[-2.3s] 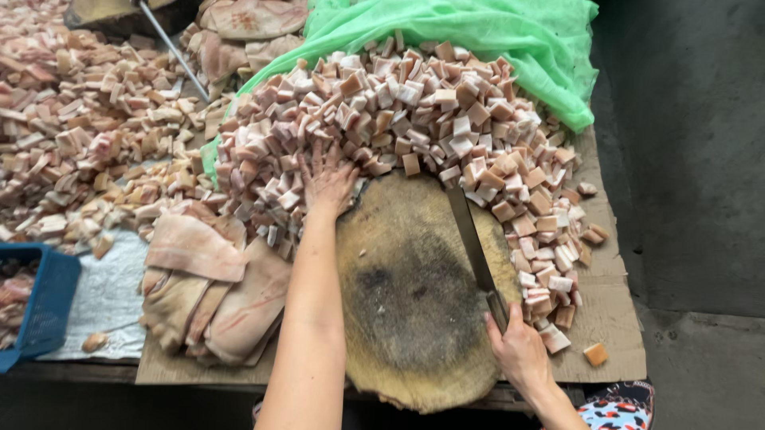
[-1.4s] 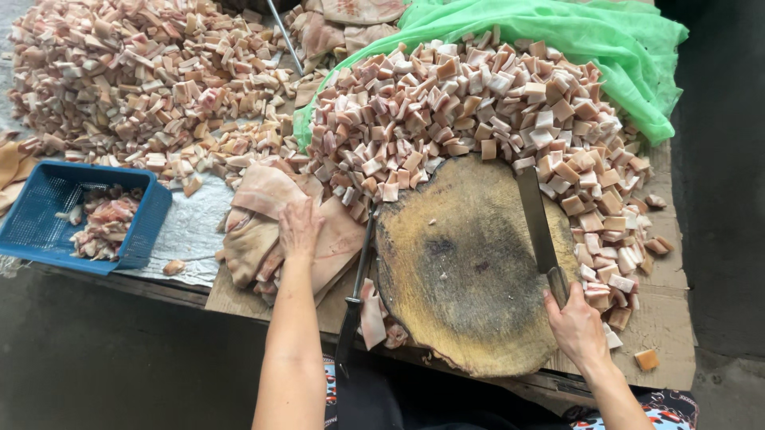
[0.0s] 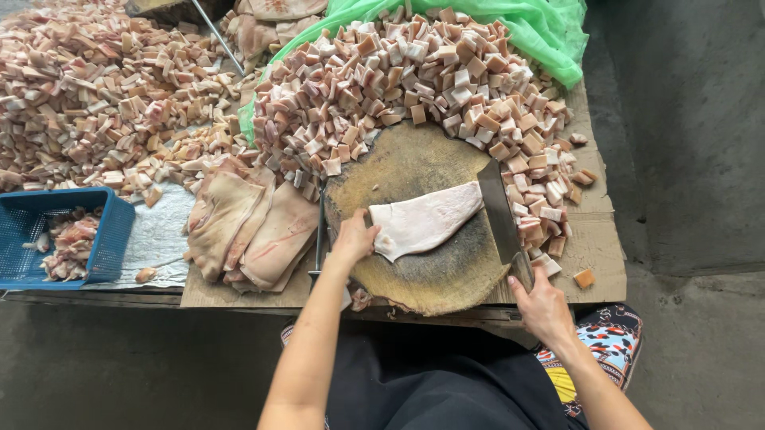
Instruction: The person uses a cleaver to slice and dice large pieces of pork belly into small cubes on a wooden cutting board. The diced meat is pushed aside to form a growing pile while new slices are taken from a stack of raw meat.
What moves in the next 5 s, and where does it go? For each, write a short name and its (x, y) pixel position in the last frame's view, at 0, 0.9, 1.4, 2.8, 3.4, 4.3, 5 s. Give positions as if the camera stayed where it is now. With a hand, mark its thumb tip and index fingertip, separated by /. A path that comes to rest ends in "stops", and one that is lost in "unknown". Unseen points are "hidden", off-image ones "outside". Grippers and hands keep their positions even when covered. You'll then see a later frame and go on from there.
steel cleaver: (502, 221) (401, 229) (413, 228) (431, 223) (456, 211) (442, 214) (422, 202)
flat slab of pork belly: (424, 221) (424, 224) (425, 231) (450, 227) (459, 236) stops
narrow pork belly strip: hidden hidden hidden hidden (417, 255) (361, 241) (361, 241)
left hand: (378, 225)/(365, 210) (386, 235)/(371, 223) (390, 253)/(380, 234) (423, 245)/(408, 237) (418, 258)/(398, 237) (414, 231)/(403, 213) (417, 251)/(409, 236)
right hand: (512, 278)/(527, 270) (425, 280)/(440, 271) (436, 283)/(442, 279) (446, 278)/(457, 274) (474, 300)/(486, 292) (458, 269)/(471, 264) (438, 256)/(452, 255)

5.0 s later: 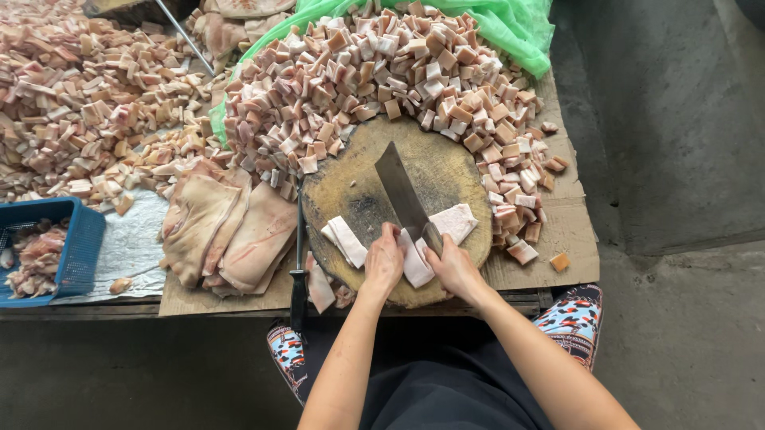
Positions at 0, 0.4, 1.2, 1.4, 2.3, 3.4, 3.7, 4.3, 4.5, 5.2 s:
steel cleaver: (406, 197) (412, 199) (463, 145) (441, 219) (457, 184) (402, 208) (438, 155) (426, 224) (446, 147) (446, 213)
flat slab of pork belly: (449, 227) (449, 227) (449, 227) (449, 227) (449, 227) (449, 227) (449, 227) (424, 228) (432, 229) (431, 235)
long pork belly strip: (414, 259) (410, 261) (355, 245) (348, 241) stops
pork belly strip: hidden hidden hidden hidden (427, 246) (375, 256) (372, 248) stops
left hand: (403, 247)/(395, 232) (394, 247)/(384, 226) (348, 232)/(324, 202) (381, 230)/(368, 207) (414, 232)/(412, 217) (360, 231)/(360, 209) (363, 231)/(356, 207) (417, 252)/(407, 225) (409, 257)/(398, 233) (418, 237)/(421, 213)
right hand: (424, 250)/(438, 249) (435, 256)/(443, 255) (489, 271)/(499, 263) (456, 273)/(473, 268) (479, 250)/(488, 248) (428, 257)/(437, 253) (467, 249)/(474, 245) (446, 282)/(454, 283) (483, 255)/(493, 251) (468, 275)/(475, 281)

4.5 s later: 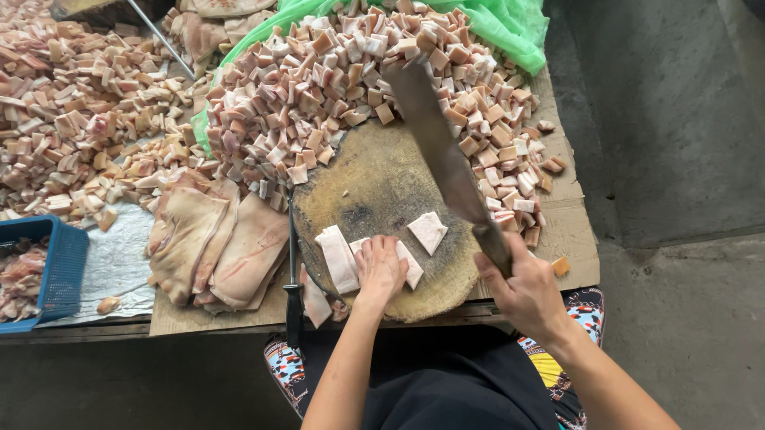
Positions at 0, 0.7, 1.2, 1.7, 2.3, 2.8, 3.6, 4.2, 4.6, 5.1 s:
steel cleaver: (440, 149) (442, 215) (469, 208) (433, 203) (466, 161) (439, 206) (439, 192) (451, 206) (423, 216) (427, 163)
short pork belly strip: (406, 265) (414, 257) (419, 251) (435, 251) hidden hidden (403, 258) (421, 244) stops
left hand: (406, 261)/(393, 237) (414, 240)/(417, 215) (436, 238)/(424, 231) (420, 236)/(419, 218) (438, 251)/(420, 217) (420, 241)/(417, 239) (386, 242)/(394, 225) (414, 258)/(399, 237) (409, 248)/(402, 243) (411, 245)/(407, 242)
right hand: (483, 262)/(493, 255) (467, 279)/(475, 284) (486, 274)/(492, 271) (461, 255)/(477, 246) (486, 244)/(491, 238) (465, 260)/(476, 254) (470, 267)/(479, 261) (475, 269)/(484, 263) (444, 272)/(461, 264) (461, 270)/(471, 270)

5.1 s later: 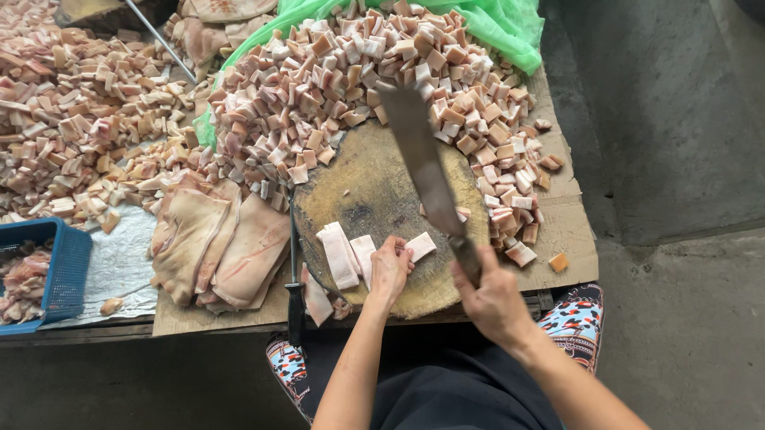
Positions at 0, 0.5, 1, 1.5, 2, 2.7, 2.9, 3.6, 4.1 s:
steel cleaver: (423, 167) (419, 194) (437, 232) (435, 222) (413, 228) (406, 223) (402, 176) (410, 207) (439, 228)
pork belly strip: (365, 257) (365, 257) (373, 273) (400, 245) (403, 251) (398, 246) (398, 247) hidden hidden
left hand: (409, 248)/(405, 245) (372, 239)/(367, 224) (377, 258)/(356, 241) (390, 245)/(382, 235) (388, 246)/(384, 243) (392, 248)/(388, 243) (390, 245)/(390, 237) (334, 246)/(328, 236) (333, 261)/(325, 262)
right hand: (457, 272)/(468, 271) (454, 276)/(466, 272) (467, 287)/(477, 283) (461, 274)/(472, 268) (440, 279)/(456, 271) (437, 278)/(451, 272) (445, 269)/(457, 261) (446, 281)/(456, 276) (469, 280)/(482, 282)

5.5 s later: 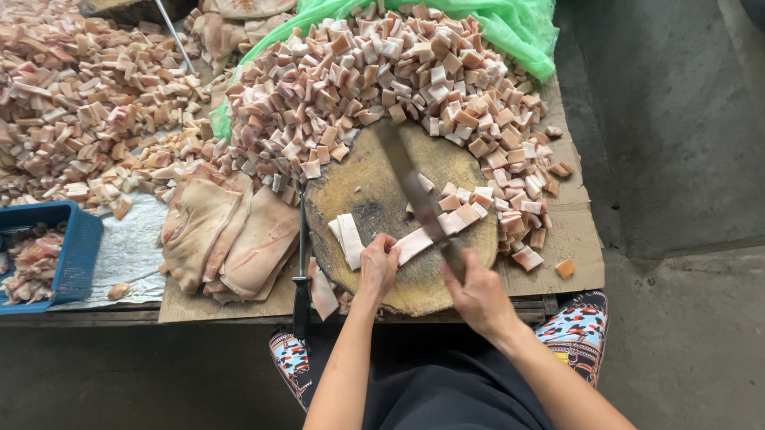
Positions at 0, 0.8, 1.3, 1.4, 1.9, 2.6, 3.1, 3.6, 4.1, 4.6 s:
steel cleaver: (415, 191) (408, 223) (408, 249) (414, 258) (454, 224) (422, 186) (424, 167) (411, 202) (411, 225) (412, 263)
narrow pork belly strip: (351, 239) (351, 239) (351, 239) (354, 237) (352, 242) (413, 247) (407, 247) (408, 250) (405, 255) hidden
left hand: (395, 247)/(392, 242) (400, 250)/(392, 242) (360, 244)/(336, 246) (368, 253)/(342, 249) (352, 243)/(351, 238) (392, 253)/(388, 250) (394, 250)/(391, 248) (396, 250)/(397, 249) (397, 251)/(395, 246) (361, 252)/(340, 254)
right hand: (445, 268)/(456, 262) (439, 277)/(455, 268) (451, 310)/(462, 304) (453, 310)/(464, 304) (476, 284)/(491, 281) (456, 269)/(468, 262) (460, 265)/(472, 260) (452, 277)/(461, 270) (446, 281)/(458, 279) (452, 313)/(465, 308)

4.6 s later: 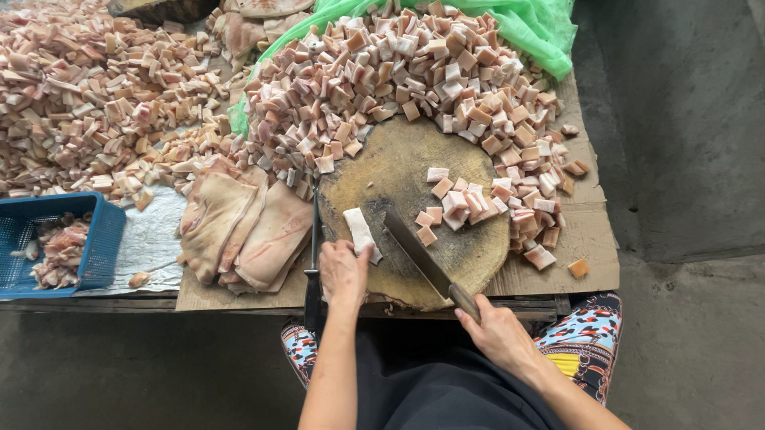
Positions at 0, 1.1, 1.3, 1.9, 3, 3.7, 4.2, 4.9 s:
steel cleaver: (420, 258) (407, 220) (420, 214) (414, 218) (504, 193) (482, 213) (530, 212) (436, 192)
notched pork belly strip: (361, 235) (400, 242) (399, 246) (405, 250) (415, 240) hidden hidden hidden
handful of diced pork cubes: (460, 204) (460, 204) (460, 204) (460, 204) (460, 204) (484, 186) (448, 194) (386, 178)
left hand: (370, 247)/(348, 249) (385, 254)/(377, 246) (387, 252)/(383, 248) (398, 253)/(395, 251) (398, 242)/(396, 235) (473, 246)/(445, 209) (473, 199)/(472, 180) (425, 222)/(398, 187)
right hand: (458, 309)/(471, 305) (433, 271)/(452, 267) (450, 270)/(463, 266) (444, 271)/(459, 269) (526, 267)/(539, 263) (504, 275)/(516, 269) (542, 280)/(547, 280) (447, 246)/(463, 241)

